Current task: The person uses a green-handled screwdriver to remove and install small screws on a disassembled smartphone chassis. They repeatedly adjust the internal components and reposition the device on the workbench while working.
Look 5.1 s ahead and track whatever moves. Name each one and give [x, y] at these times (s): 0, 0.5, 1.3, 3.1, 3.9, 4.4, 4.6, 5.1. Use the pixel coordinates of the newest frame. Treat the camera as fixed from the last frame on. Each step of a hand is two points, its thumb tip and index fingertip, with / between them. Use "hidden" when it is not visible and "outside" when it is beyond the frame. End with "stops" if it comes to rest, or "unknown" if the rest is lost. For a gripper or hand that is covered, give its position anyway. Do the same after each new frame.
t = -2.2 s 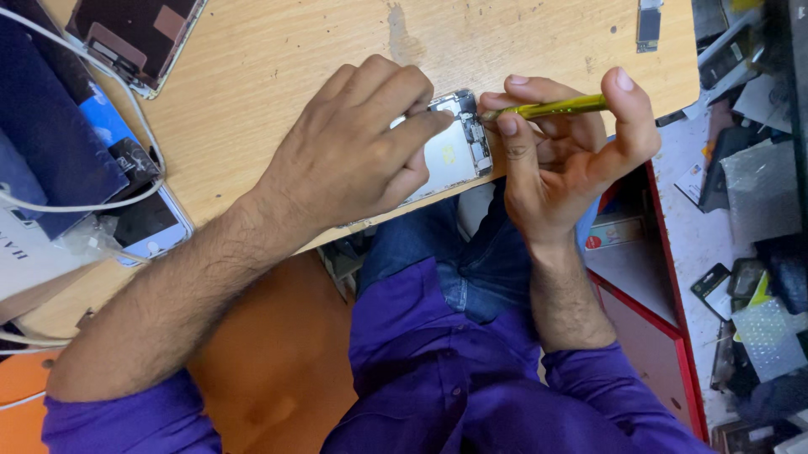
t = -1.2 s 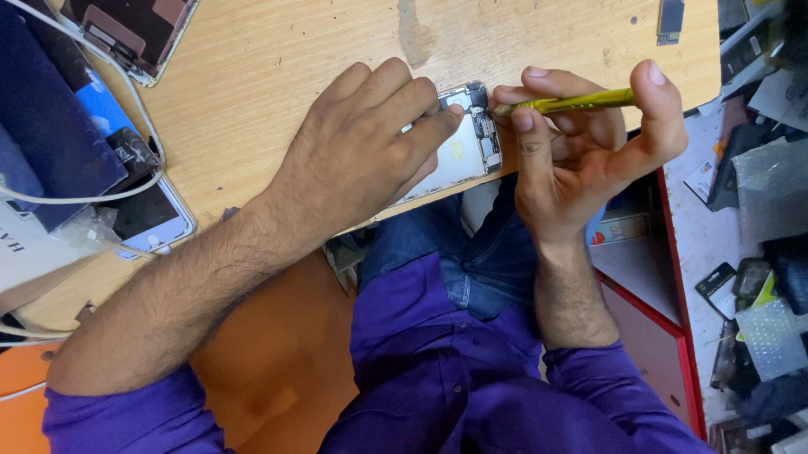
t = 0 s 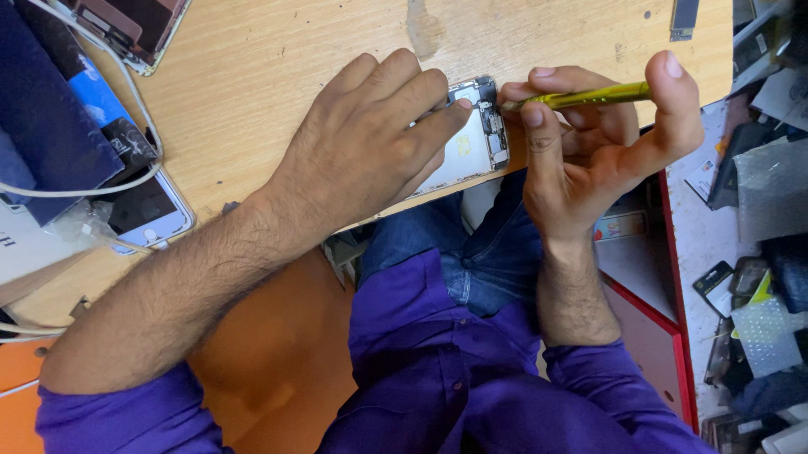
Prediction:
green-handled screwdriver: [579, 97] [575, 100] [592, 91] hidden [628, 70] [572, 94] [565, 96] [560, 94]
disassembled phone panel with silver backplate: [443, 145] [443, 146] [436, 145] [422, 153] [432, 152] stops
small metal bracket: hidden hidden hidden hidden [528, 106] [497, 112] [490, 111] [490, 112]
right hand: [535, 102]/[656, 85] [532, 103]/[646, 92] [547, 97]/[698, 79] unknown

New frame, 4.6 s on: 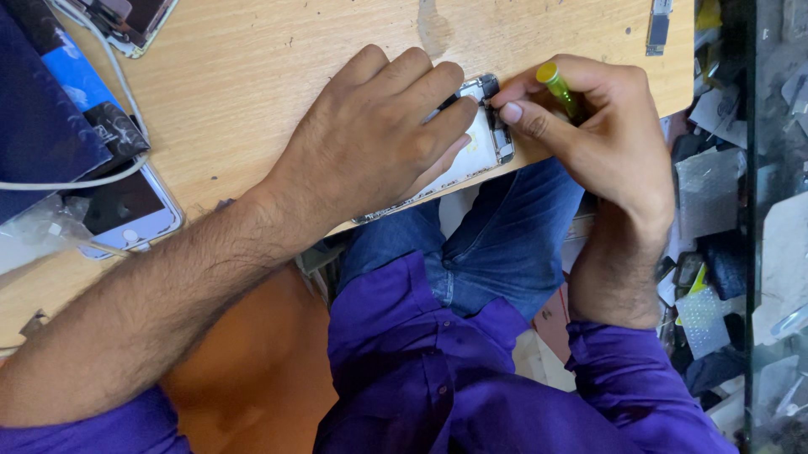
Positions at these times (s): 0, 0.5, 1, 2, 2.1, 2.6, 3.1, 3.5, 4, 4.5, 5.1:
green-handled screwdriver: [563, 97] [557, 96] [546, 133] [517, 138] [516, 142] [515, 118] [532, 117] [514, 120] [527, 125] [514, 144] [523, 155]
left hand: [461, 138]/[447, 108] [464, 137]/[448, 108] [460, 134]/[443, 113] [456, 136]/[443, 108] [452, 138]/[446, 108] [454, 135]/[440, 115] [453, 130]/[436, 120] [454, 129]/[437, 116] [452, 132]/[440, 118] [457, 133]/[441, 114] [451, 133]/[445, 110]
right hand: [507, 114]/[504, 96] [500, 115]/[502, 92] [526, 126]/[512, 106] [512, 135]/[500, 113] [511, 135]/[499, 111] [492, 122]/[514, 117] [520, 113]/[533, 118] [514, 121]/[528, 125] [521, 122]/[509, 107] [515, 144]/[502, 118] [505, 143]/[496, 118]

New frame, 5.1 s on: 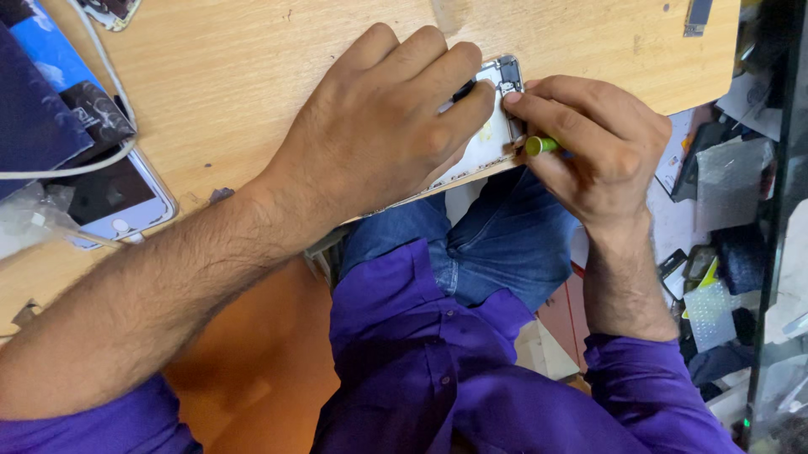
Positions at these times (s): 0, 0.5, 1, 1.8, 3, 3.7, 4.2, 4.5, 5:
green-handled screwdriver: [545, 145] [541, 146] [539, 156] [540, 160] hidden [675, 56] [638, 68] [630, 67] [636, 71]
disassembled phone panel with silver backplate: [452, 135] [454, 136] [450, 136] [454, 133] [460, 130] stops
left hand: [470, 118]/[466, 92] [466, 134]/[483, 83] [474, 135]/[485, 74] [492, 171]/[493, 84] [500, 213]/[488, 91] [504, 201]/[492, 88] [503, 199]/[493, 85] [504, 198]/[497, 82] [504, 200]/[492, 87]
right hand: [526, 131]/[519, 103] [527, 135]/[519, 99] [527, 125]/[516, 96] [523, 131]/[520, 94] outside [608, 59]/[801, 33] [570, 81]/[742, 32] [564, 80]/[734, 28] [564, 85]/[749, 33]

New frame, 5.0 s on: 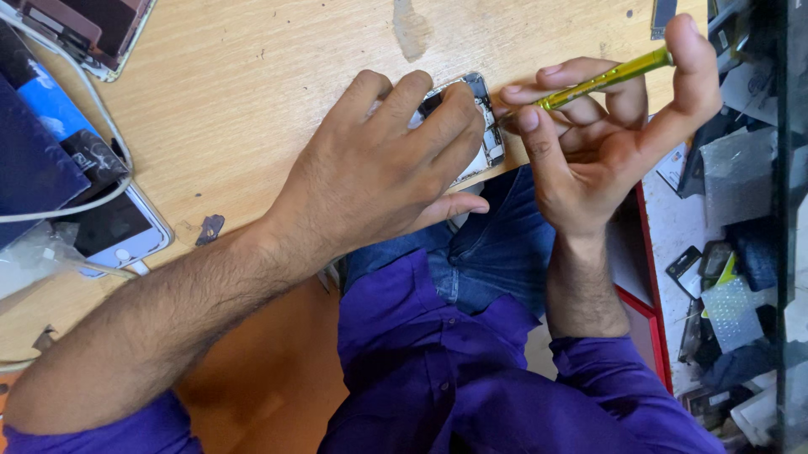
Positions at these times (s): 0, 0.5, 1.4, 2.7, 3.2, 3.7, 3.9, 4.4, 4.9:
green-handled screwdriver: [591, 86] [587, 100] [556, 131] [541, 132] [542, 128] outside outside [610, 67] [594, 93]
disassembled phone panel with silver backplate: [434, 148] [434, 145] [434, 147] [438, 159] [437, 163] [432, 164] [431, 161] [419, 170] [427, 175]
left hand: [480, 214]/[456, 110] [474, 212]/[457, 107] [476, 212]/[454, 106] [475, 213]/[470, 122] [484, 218]/[479, 121] [476, 218]/[468, 123] [478, 224]/[466, 122] [459, 166]/[440, 121] [458, 149]/[439, 127]
right hand: [527, 102]/[690, 46] [529, 106]/[681, 74] [512, 125]/[624, 119] [514, 143]/[572, 94] [515, 142]/[588, 70] outside outside [548, 95]/[759, 20] [523, 114]/[760, 63]

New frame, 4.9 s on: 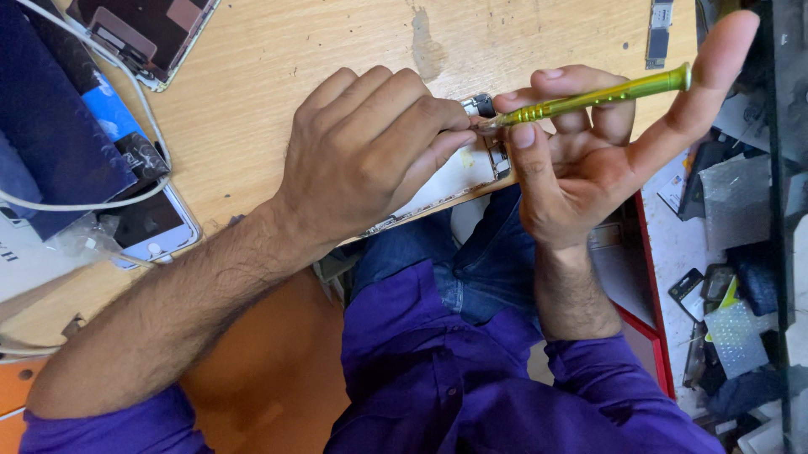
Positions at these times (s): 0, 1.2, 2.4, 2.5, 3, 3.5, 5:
green-handled screwdriver: [588, 98] [583, 98] [536, 109] [540, 109] [538, 106] [544, 110] outside
left hand: [466, 144]/[450, 124] [469, 212]/[435, 170] [468, 208]/[436, 167] [471, 209]/[441, 165] [455, 156]/[442, 125] [430, 144]/[437, 122] [442, 150]/[450, 113]
right hand: [525, 115]/[735, 72] [537, 121]/[686, 72] [506, 123]/[586, 81] [504, 121]/[570, 79] [512, 122]/[564, 64] [508, 121]/[568, 71] [562, 3]/outside

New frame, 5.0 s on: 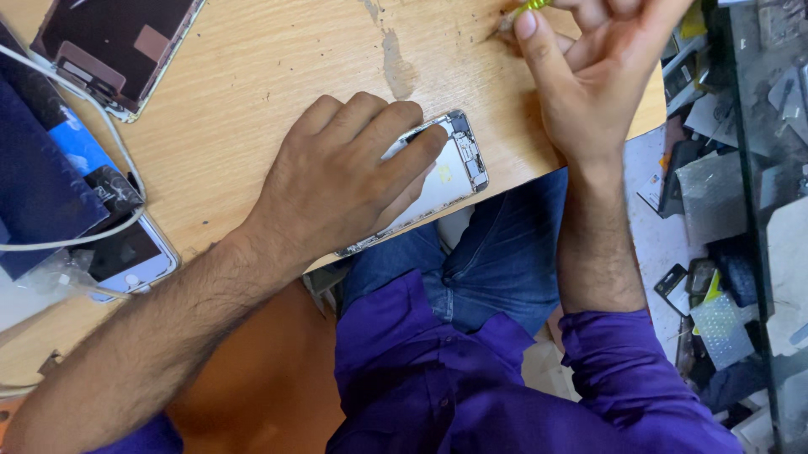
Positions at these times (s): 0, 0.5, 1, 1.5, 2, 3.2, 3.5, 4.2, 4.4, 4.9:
green-handled screwdriver: [533, 5] [552, 77] [559, 100] [557, 115] [568, 106] [555, 112] [553, 113] [515, 140] [515, 129] [507, 133]
left hand: [423, 169]/[428, 133] [439, 159]/[431, 127] [438, 160]/[428, 139] [440, 161]/[427, 144] [431, 173]/[427, 129] [424, 176]/[425, 127] [426, 178]/[426, 128] [428, 175]/[426, 128] [426, 176]/[423, 128] [421, 179]/[423, 129]
right hand: [532, 22]/outside [496, 111]/[664, 34] [499, 126]/[680, 67] [486, 133]/[689, 94] [513, 117]/[701, 79] [510, 132]/[649, 97] [510, 132]/[645, 98] [498, 147]/[560, 125] [484, 140]/[559, 110] [497, 138]/[546, 102]

